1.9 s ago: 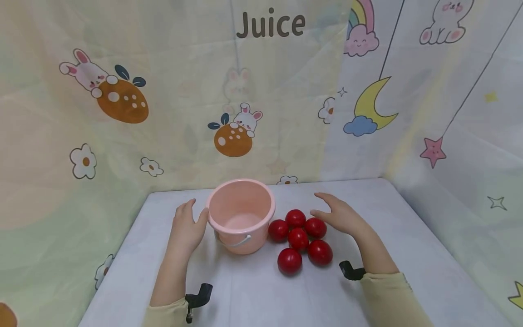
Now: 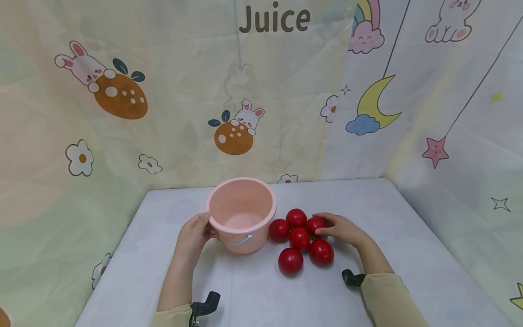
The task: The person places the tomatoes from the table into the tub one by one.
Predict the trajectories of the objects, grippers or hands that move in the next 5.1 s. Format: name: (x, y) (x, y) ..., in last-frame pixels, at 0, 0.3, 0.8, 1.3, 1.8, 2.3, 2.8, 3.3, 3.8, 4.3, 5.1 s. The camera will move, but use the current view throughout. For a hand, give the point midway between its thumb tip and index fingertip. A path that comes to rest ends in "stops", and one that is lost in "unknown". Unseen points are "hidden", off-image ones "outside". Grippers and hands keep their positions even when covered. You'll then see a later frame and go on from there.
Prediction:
red tomato: (316, 226) (318, 223) (316, 202) (293, 180) (260, 181) (234, 187) (223, 196) (219, 207) (217, 214) (225, 225) (225, 225)
right hand: (316, 224) (318, 220) (318, 200) (294, 179) (262, 179) (237, 185) (230, 194) (226, 205) (226, 213) (228, 213) (245, 183)

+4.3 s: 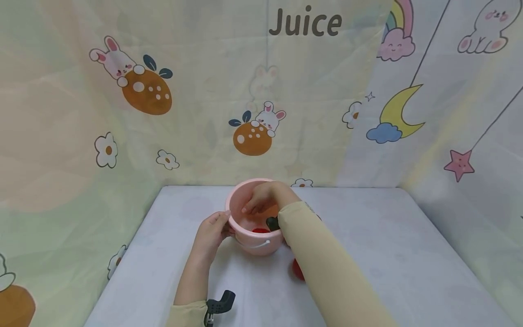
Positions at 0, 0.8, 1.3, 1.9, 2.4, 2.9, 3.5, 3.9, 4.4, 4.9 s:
red tomato: (313, 223) (313, 223) (313, 223) (313, 223) (312, 223) (313, 223) (314, 221) (317, 213) (316, 200) (303, 179)
right hand: (245, 213) (265, 185) (311, 192) (315, 212) (312, 219) (312, 221) (313, 220) (317, 211) (315, 197) (301, 177)

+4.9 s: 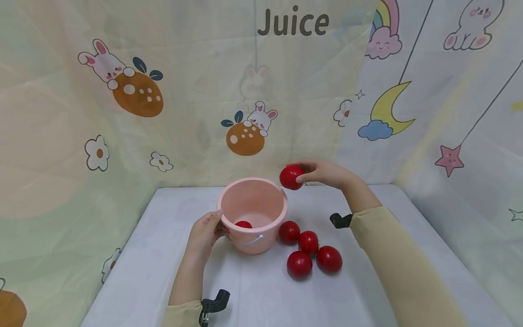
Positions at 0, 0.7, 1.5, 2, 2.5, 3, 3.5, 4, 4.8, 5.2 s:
red tomato: (292, 177) (254, 186) (238, 199) (238, 209) (238, 213) (264, 219) stops
right hand: (293, 175) (253, 183) (236, 197) (235, 207) (236, 209) (239, 200) (250, 184) (304, 193) (330, 245) (325, 253)

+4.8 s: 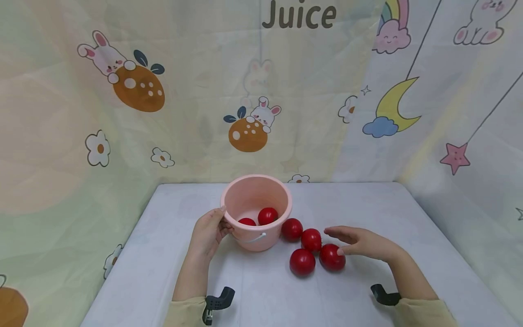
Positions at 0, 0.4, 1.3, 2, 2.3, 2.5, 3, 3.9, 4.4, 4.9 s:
red tomato: (311, 240) (311, 240) (311, 240) (329, 213) (319, 199) (314, 190) (289, 177) (251, 187) (243, 199) (245, 205)
right hand: (334, 243) (329, 251) (336, 250) (331, 212) (320, 197) (315, 188) (290, 174) (249, 186) (241, 197) (242, 205)

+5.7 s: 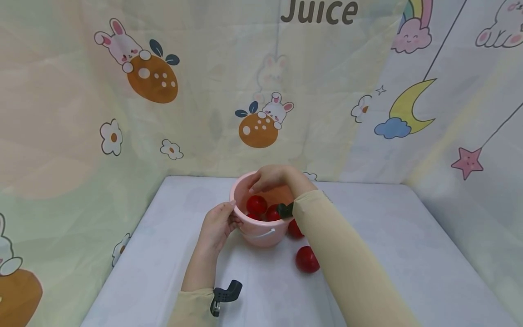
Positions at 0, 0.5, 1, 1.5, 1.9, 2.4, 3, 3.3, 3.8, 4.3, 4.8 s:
red tomato: (344, 253) (344, 253) (344, 253) (344, 253) (344, 253) (343, 251) (344, 251) (343, 245) (339, 208) (312, 174) (281, 179)
right hand: (250, 192) (261, 177) (309, 181) (340, 222) (345, 246) (344, 250) (343, 249) (345, 243) (341, 207) (313, 175) (280, 178)

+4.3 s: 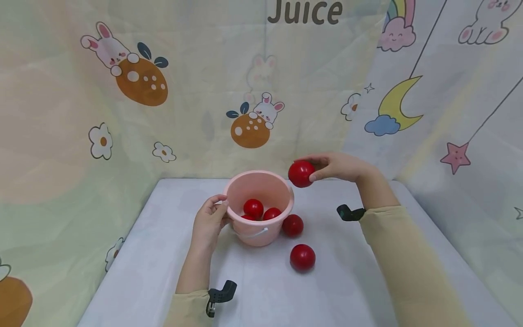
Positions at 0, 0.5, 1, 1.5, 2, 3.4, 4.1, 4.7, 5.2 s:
red tomato: (302, 173) (271, 178) (253, 190) (249, 198) (242, 206) stops
right hand: (304, 173) (272, 177) (253, 189) (249, 195) (245, 195) (272, 179) (309, 207) (301, 222) (296, 225)

